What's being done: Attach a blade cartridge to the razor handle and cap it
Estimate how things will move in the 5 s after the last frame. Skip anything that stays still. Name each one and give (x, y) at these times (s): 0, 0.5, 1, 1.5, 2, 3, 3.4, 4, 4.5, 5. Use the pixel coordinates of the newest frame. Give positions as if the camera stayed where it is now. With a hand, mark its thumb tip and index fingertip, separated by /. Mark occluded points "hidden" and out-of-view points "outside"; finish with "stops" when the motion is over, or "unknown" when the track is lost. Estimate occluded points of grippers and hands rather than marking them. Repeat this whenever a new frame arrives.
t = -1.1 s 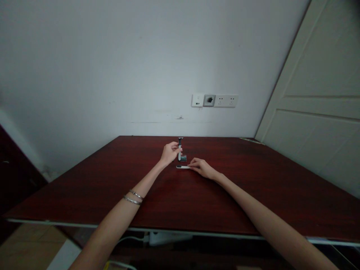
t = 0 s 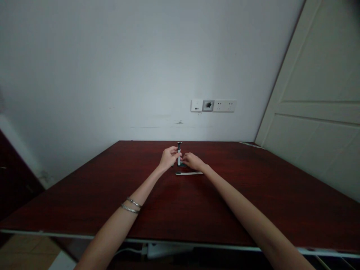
grey and black razor handle: (179, 154) (179, 154) (178, 154) (177, 154) (178, 154) (179, 153) (179, 153) (178, 152) (181, 154) (186, 159)
green and black blade cartridge: hidden hidden hidden hidden (187, 153) (185, 153) (185, 153) (189, 142) (190, 146) (188, 147)
left hand: (182, 154)/(181, 151) (181, 153)/(180, 150) (181, 152)/(180, 150) (180, 152)/(179, 150) (181, 153)/(180, 150) (182, 152)/(182, 149) (183, 151)/(181, 148) (182, 151)/(179, 148) (186, 157)/(184, 154) (192, 163)/(185, 160)
right hand: (182, 162)/(182, 163) (184, 163)/(183, 165) (184, 163)/(182, 164) (184, 163)/(183, 164) (189, 153)/(188, 154) (192, 155)/(188, 153) (190, 157)/(185, 154) (194, 143)/(192, 144) (195, 146)/(194, 147) (193, 147)/(192, 148)

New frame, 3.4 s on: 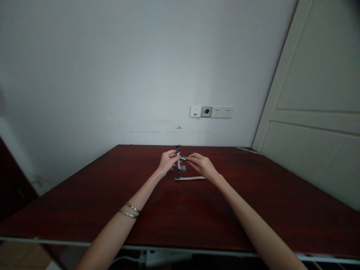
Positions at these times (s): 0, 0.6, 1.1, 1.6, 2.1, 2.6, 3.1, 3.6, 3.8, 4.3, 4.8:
grey and black razor handle: (178, 158) (177, 157) (180, 159) (185, 164) (185, 165) (184, 165) stops
green and black blade cartridge: (184, 158) (188, 148) (189, 151) (187, 153) (186, 154) (185, 154) (184, 153) stops
left hand: (182, 157)/(180, 154) (181, 156)/(178, 154) (185, 162)/(183, 159) (191, 168)/(184, 165) (191, 169)/(185, 166) (190, 168)/(184, 165) (188, 166)/(182, 165) (186, 165)/(181, 165) (187, 166)/(182, 165) stops
right hand: (189, 162)/(184, 160) (193, 148)/(191, 149) (193, 151)/(193, 152) (192, 152)/(191, 153) (191, 154)/(189, 154) (189, 153)/(187, 154) (186, 152)/(186, 155) (186, 152)/(186, 157) (186, 153)/(186, 157) (187, 154)/(185, 157) (187, 151)/(184, 154)

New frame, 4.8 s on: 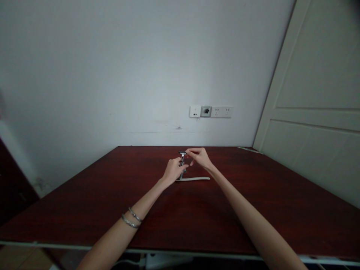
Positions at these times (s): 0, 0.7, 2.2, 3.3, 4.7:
grey and black razor handle: (182, 164) (175, 160) (191, 167) (191, 171) (191, 171)
green and black blade cartridge: (183, 152) (174, 147) (189, 161) (187, 161) hidden
green and black blade cartridge: hidden (172, 170) (171, 170) (172, 166) (182, 161)
left hand: (188, 166)/(185, 165) (179, 156)/(179, 152) (171, 174)/(173, 167) (174, 170)/(175, 163) (180, 163)/(180, 162)
right hand: (187, 152)/(184, 155) (184, 161)/(186, 167) (191, 172)/(194, 174) (189, 165)/(190, 169) (184, 162)/(181, 162)

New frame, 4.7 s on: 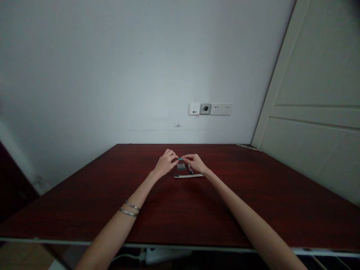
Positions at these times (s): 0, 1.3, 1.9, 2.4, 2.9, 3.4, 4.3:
green and black blade cartridge: (181, 158) (184, 161) (182, 165) stops
left hand: (178, 160)/(179, 160) (178, 169)/(179, 161) stops
right hand: (183, 159)/(180, 159) (186, 166)/(185, 165) (185, 167)/(184, 166) (185, 166)/(184, 165) (182, 166)/(181, 166) (182, 164)/(181, 166) (190, 167)/(191, 166)

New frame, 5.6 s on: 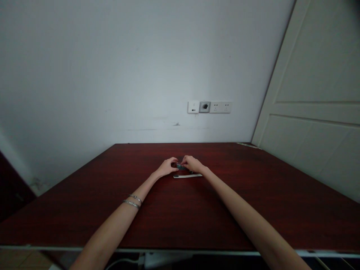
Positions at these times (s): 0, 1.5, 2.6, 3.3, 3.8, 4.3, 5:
grey and black razor handle: hidden (189, 161) (247, 161) (241, 161) (245, 159) (243, 161) (231, 167)
clear plastic cartridge case: (180, 167) (179, 164) (237, 162) (237, 164) (239, 165) hidden hidden
green and black blade cartridge: hidden (187, 156) (243, 153) (237, 154) (242, 152) (240, 155) (227, 161)
green and black blade cartridge: (180, 165) (179, 163) (237, 162) (237, 163) (239, 164) hidden hidden
left hand: (178, 170)/(179, 162) (177, 167)/(176, 160) (239, 167)/(233, 159) (237, 169)/(234, 156) (239, 171)/(236, 156) unknown
right hand: (183, 165)/(180, 166) (189, 165)/(191, 164) (247, 164)/(251, 168) (240, 164)/(245, 168) (243, 161)/(247, 167) (241, 164)/(246, 169) (230, 170)/(234, 173)

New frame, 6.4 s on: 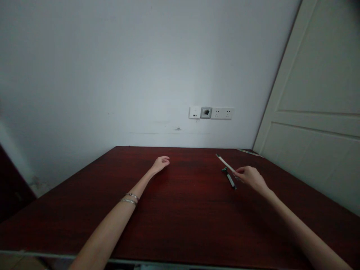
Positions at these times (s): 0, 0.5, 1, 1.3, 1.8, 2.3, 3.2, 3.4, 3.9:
white toothbrush: (232, 170) (255, 180) (255, 185) stops
left hand: (169, 163)/(169, 159) (168, 162)/(169, 159) (166, 162)/(169, 160) (167, 164)/(169, 161) (179, 173)/(176, 165) (181, 175)/(178, 168) stops
right hand: (233, 172)/(235, 175) (255, 181)/(258, 184) (254, 179)/(259, 183) (229, 168)/(230, 171) (189, 178)/(191, 169) (190, 179)/(191, 171) (191, 180)/(190, 175) (195, 177)/(194, 173) (229, 176)/(236, 181)

